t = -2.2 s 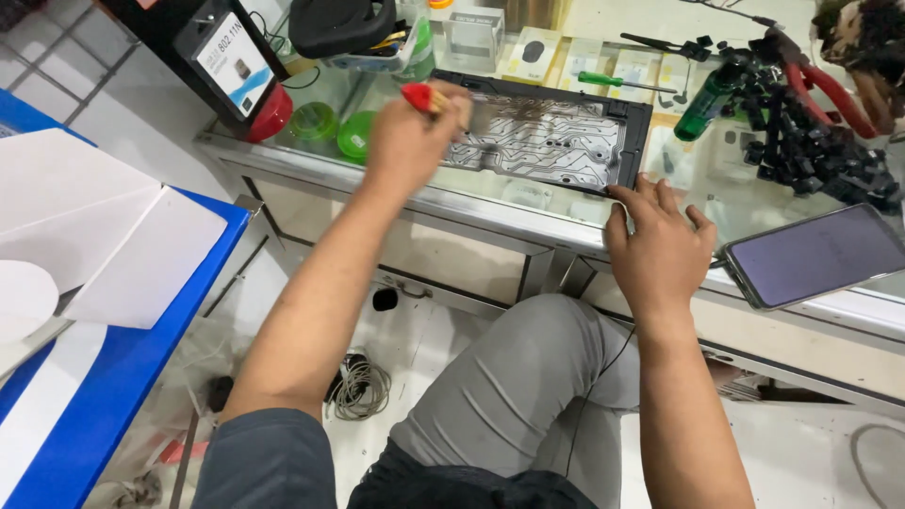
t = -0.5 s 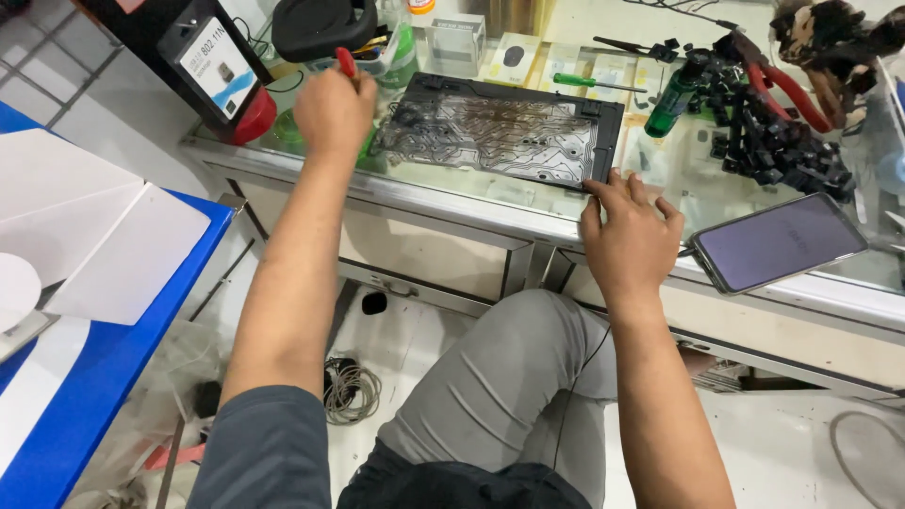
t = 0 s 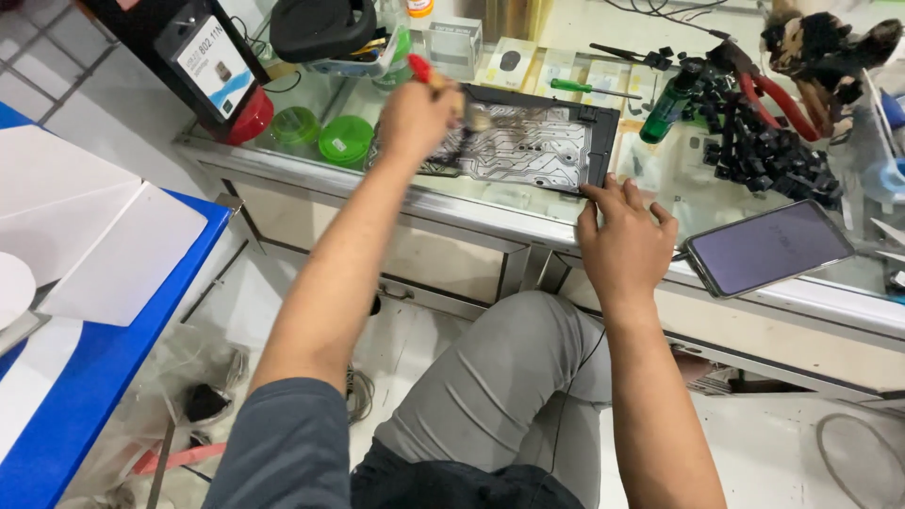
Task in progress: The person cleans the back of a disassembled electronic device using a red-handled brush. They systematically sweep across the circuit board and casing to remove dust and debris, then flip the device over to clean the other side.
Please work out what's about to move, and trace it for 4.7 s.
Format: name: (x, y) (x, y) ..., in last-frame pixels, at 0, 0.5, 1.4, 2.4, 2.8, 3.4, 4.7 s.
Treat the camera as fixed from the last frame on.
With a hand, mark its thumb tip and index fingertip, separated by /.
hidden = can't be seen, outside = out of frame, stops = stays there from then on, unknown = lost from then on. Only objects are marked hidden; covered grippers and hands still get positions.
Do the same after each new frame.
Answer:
red-handled brush: (441, 89) (498, 85) (414, 131) (337, 123) (360, 122) (373, 119) (450, 107)
left hand: (456, 93)/(462, 107) (510, 85)/(513, 98) (417, 145)/(415, 88) (354, 140)/(340, 97) (377, 144)/(368, 101) (394, 144)/(391, 117) (469, 113)/(466, 97)
right hand: (593, 209)/(584, 190) (594, 209)/(585, 191) (596, 210)/(588, 194) (534, 223)/(585, 163) (569, 202)/(590, 151) (595, 168)/(611, 133) (570, 184)/(599, 124)

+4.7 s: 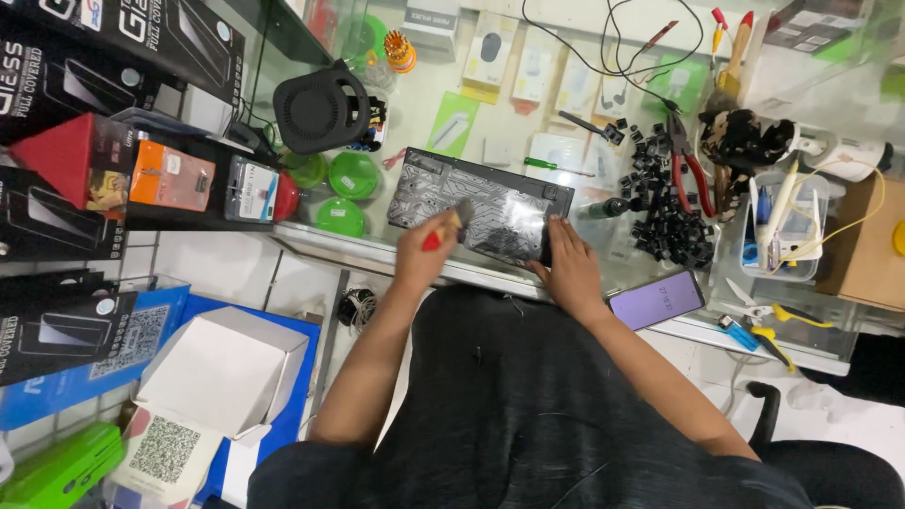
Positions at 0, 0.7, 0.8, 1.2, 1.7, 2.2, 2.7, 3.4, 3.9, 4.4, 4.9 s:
red-handled brush: (445, 228) (396, 213) (427, 219) (400, 208) (403, 189) (466, 223) (481, 222) (450, 220) (497, 205) (402, 219) (367, 223)
left hand: (459, 233)/(456, 217) (403, 215)/(403, 209) (439, 220)/(440, 207) (406, 211)/(403, 207) (415, 189)/(410, 175) (470, 231)/(477, 216) (487, 229)/(492, 216) (459, 230)/(464, 217) (504, 210)/(512, 202) (406, 218)/(407, 209) (401, 238)/(382, 217)
right hand: (530, 264)/(552, 219) (528, 264)/(552, 217) (526, 265)/(553, 216) (526, 264)/(554, 216) (528, 265)/(552, 218) (521, 275)/(546, 217) (524, 266)/(544, 210) (520, 263)/(543, 213) (522, 262)/(544, 214) (517, 262)/(542, 213) (522, 251)/(557, 193)

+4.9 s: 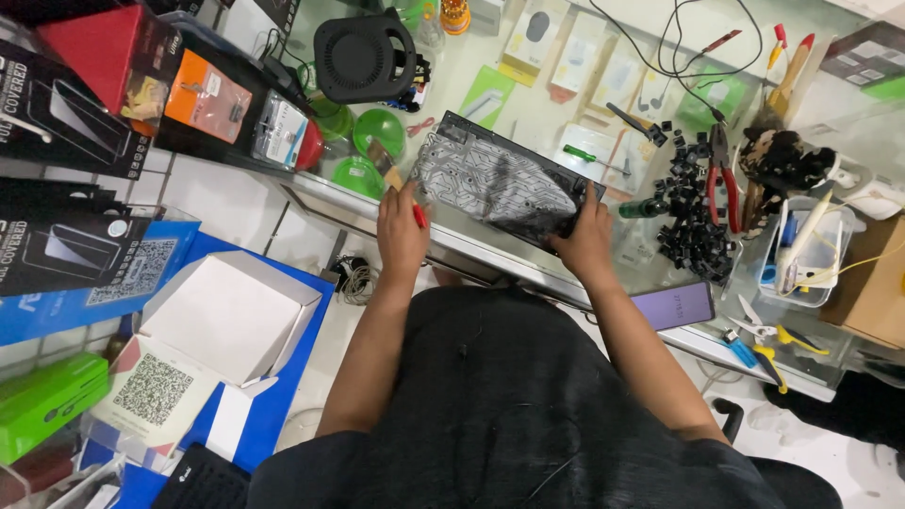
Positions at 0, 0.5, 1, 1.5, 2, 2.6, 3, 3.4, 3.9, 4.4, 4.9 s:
red-handled brush: (397, 184) (400, 164) (281, 369) outside outside (365, 383) (424, 175) (420, 174) (413, 186) (411, 196) (400, 207)
transparent keyboard circuit membrane: (495, 188) (503, 185) (430, 230) (276, 462) (200, 489) stops
green spray bottle with black cap: (641, 208) (641, 208) (641, 208) (641, 208) (641, 208) (641, 208) (641, 208) (641, 208) (627, 196) (572, 179) (537, 163)
left hand: (429, 206)/(415, 180) (421, 178)/(411, 164) (320, 361)/(307, 366) outside outside (381, 355)/(400, 358) (427, 186)/(409, 158) (423, 185)/(410, 163) (417, 189)/(416, 167) (416, 199)/(417, 178) (406, 200)/(411, 187)
right hand: (549, 237)/(596, 184) (572, 220)/(580, 210) (508, 217)/(521, 204) (310, 453)/(293, 436) (352, 458)/(347, 456) (512, 297)/(510, 285) (569, 264)/(587, 241) (576, 243)/(595, 221) (613, 199)/(636, 186) (580, 195)/(585, 170) (527, 170)/(535, 145)

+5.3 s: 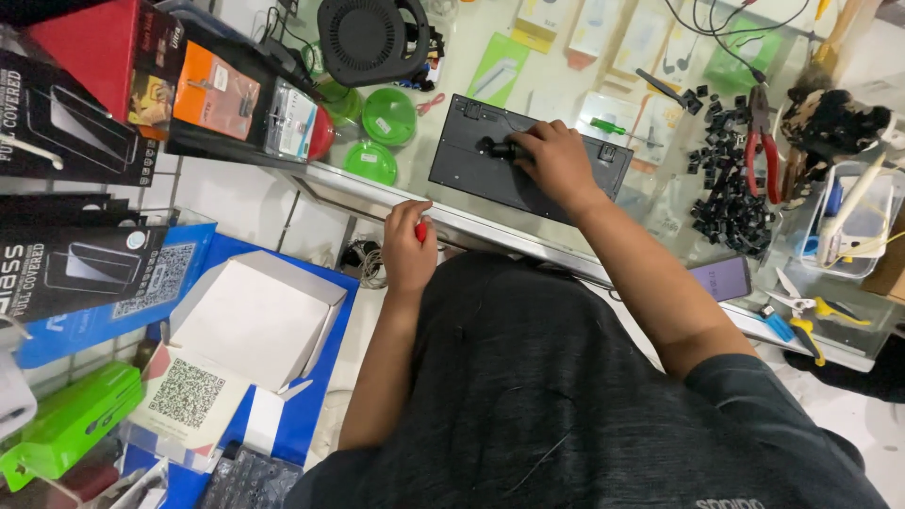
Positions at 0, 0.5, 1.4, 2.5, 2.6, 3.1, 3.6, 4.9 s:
red-handled brush: (421, 228) (416, 231) (542, 163) (580, 159) (574, 156) (608, 154) (603, 160) (569, 195)
green spray bottle with black cap: (509, 150) (577, 168) (682, 191) stops
left hand: (426, 220)/(431, 206) (426, 214)/(429, 202) (543, 158)/(550, 163) (587, 156)/(584, 166) (580, 150)/(576, 161) (618, 151)/(619, 158) (610, 156)/(600, 165) (580, 200)/(574, 203)
right hand: (519, 163)/(515, 140) (560, 179)/(574, 158) (612, 237)/(624, 222) (591, 233)/(590, 226) (592, 234)/(591, 227) (591, 234)/(590, 227) (591, 233)/(592, 228) (589, 231)/(641, 188)

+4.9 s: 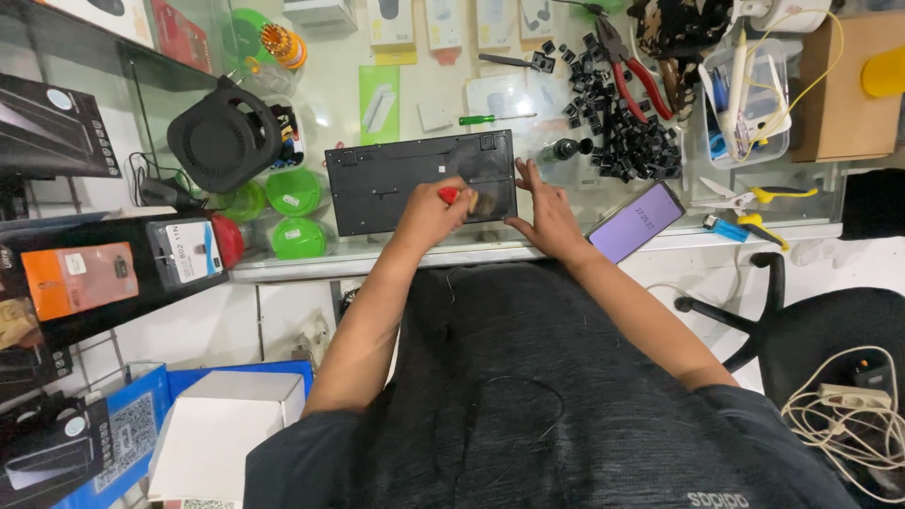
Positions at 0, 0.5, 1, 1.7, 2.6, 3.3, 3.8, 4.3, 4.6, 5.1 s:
red-handled brush: (461, 198) (429, 202) (437, 173) (465, 159) (459, 199) (434, 229) (446, 237) (458, 219) (416, 231) (419, 209)
left hand: (472, 199)/(470, 202) (435, 194)/(435, 202) (440, 166)/(443, 175) (469, 154)/(472, 159) (471, 196)/(462, 206) (439, 224)/(434, 221) (457, 240)/(447, 228) (469, 216)/(465, 213) (426, 243)/(424, 238) (429, 211)/(425, 205)
right hand: (504, 217)/(527, 161) (506, 223)/(519, 154) (507, 223)/(522, 153) (503, 222)/(525, 153) (513, 236)/(515, 155) (512, 215)/(507, 145) stops

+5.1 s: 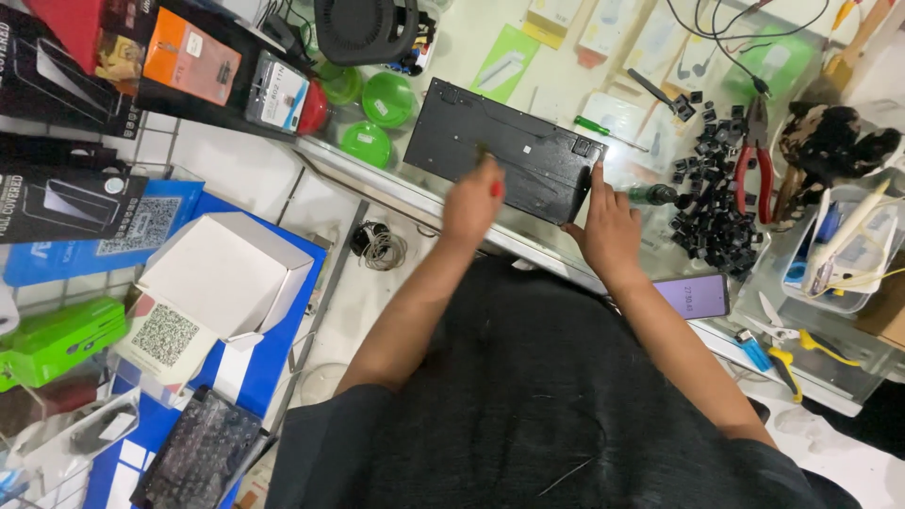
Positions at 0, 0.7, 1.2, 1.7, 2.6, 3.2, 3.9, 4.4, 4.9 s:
red-handled brush: (491, 175) (509, 156) (529, 151) (537, 152) (443, 104) (412, 98) (395, 128) (521, 183) (535, 181)
left hand: (499, 183)/(498, 175) (524, 152)/(521, 154) (538, 156)/(541, 151) (549, 158)/(552, 155) (449, 99)/(446, 106) (421, 90)/(424, 97) (404, 125)/(394, 135) (533, 187)/(531, 183) (549, 178)/(538, 187)

